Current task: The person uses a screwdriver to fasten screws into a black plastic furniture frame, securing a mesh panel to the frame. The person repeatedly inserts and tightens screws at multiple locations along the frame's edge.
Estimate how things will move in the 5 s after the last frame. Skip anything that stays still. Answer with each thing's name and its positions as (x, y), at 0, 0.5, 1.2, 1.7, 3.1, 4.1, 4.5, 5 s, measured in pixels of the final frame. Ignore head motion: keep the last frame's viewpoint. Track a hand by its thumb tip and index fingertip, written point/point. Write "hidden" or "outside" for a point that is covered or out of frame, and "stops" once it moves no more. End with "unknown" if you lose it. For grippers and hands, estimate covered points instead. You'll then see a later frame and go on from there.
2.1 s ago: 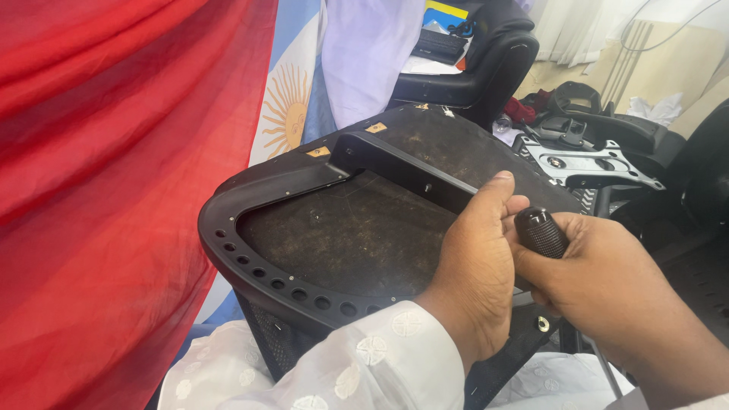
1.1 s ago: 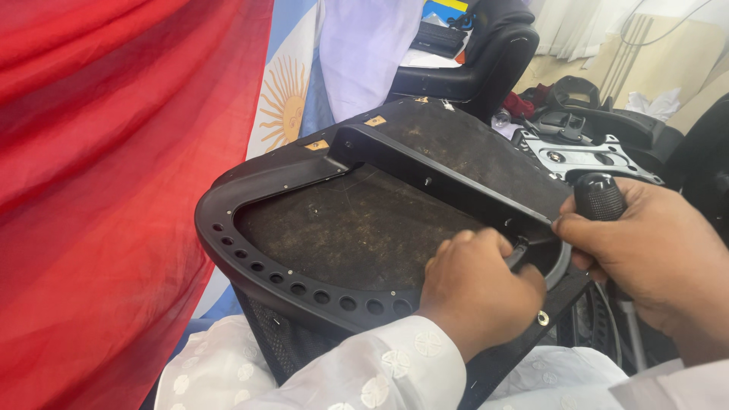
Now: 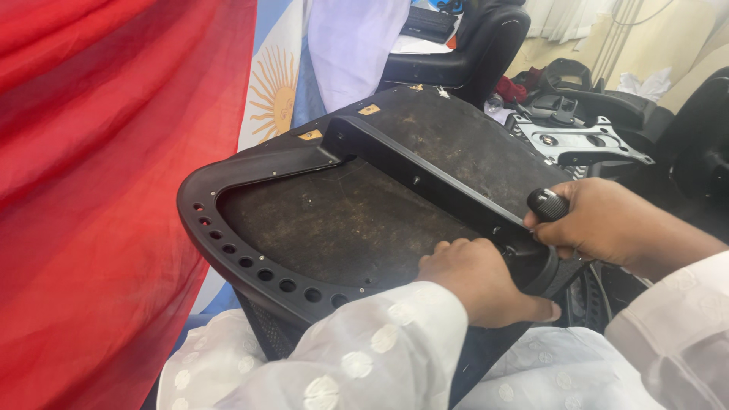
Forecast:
black-handled screwdriver: (558, 213) (547, 232) (523, 237) (564, 262) (688, 205) (628, 208) (634, 210) (641, 210)
left hand: (555, 323)/(487, 267) (541, 321)/(494, 278) (538, 323)/(490, 277) (540, 329)/(490, 280) (536, 327)/(491, 281) (534, 329)/(490, 279) (534, 329)/(494, 280) (512, 261)/(515, 259)
right hand: (540, 238)/(535, 229) (520, 244)/(531, 238) (520, 254)/(504, 242) (571, 299)/(524, 259) (623, 173)/(634, 142) (673, 182)/(711, 152) (682, 184)/(716, 155) (709, 175)/(684, 172)

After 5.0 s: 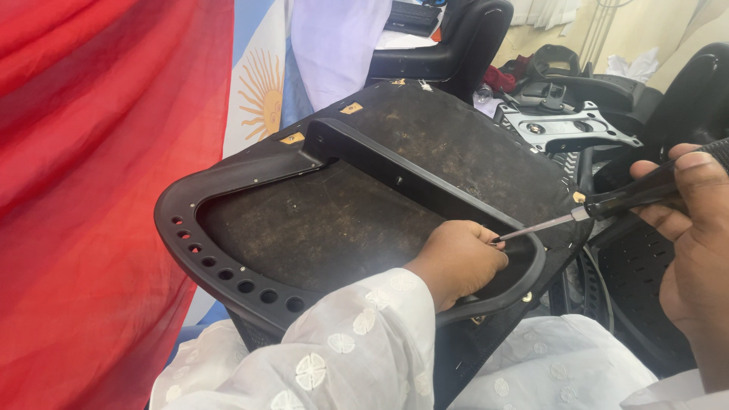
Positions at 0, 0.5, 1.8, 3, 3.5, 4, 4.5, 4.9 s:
black-handled screwdriver: (629, 197) (636, 201) (631, 204) (628, 220) (628, 222) (620, 217) (617, 215) (616, 211)
small dark screw: (496, 240) (494, 245) (492, 239) (499, 251) stops
left hand: (504, 256)/(507, 254) (487, 240)/(494, 244) (485, 238)/(496, 241) (538, 316)/(483, 258) (537, 316)/(483, 253) (531, 317)/(489, 279) (525, 315)/(487, 270) (527, 316)/(488, 271)
right hand: (694, 159)/(670, 156) (713, 167)/(689, 164) (681, 188)/(670, 169) (664, 206)/(673, 181) (665, 209)/(671, 187) (643, 204)/(704, 165) (641, 205)/(707, 148) (632, 196)/(697, 139)

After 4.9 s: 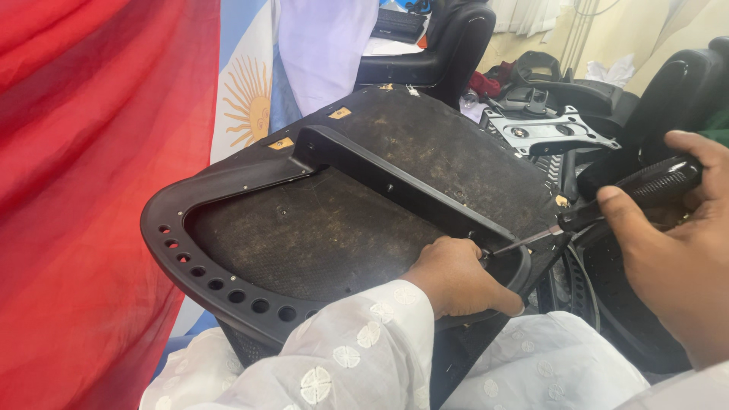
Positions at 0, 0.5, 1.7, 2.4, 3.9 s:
black-handled screwdriver: (598, 210) (594, 205) (572, 193) (571, 188) (572, 198)
right hand: (612, 195)/(672, 139) (608, 198)/(669, 128) (578, 182)/(620, 109) (566, 171)/(624, 117) (586, 179)/(633, 144)

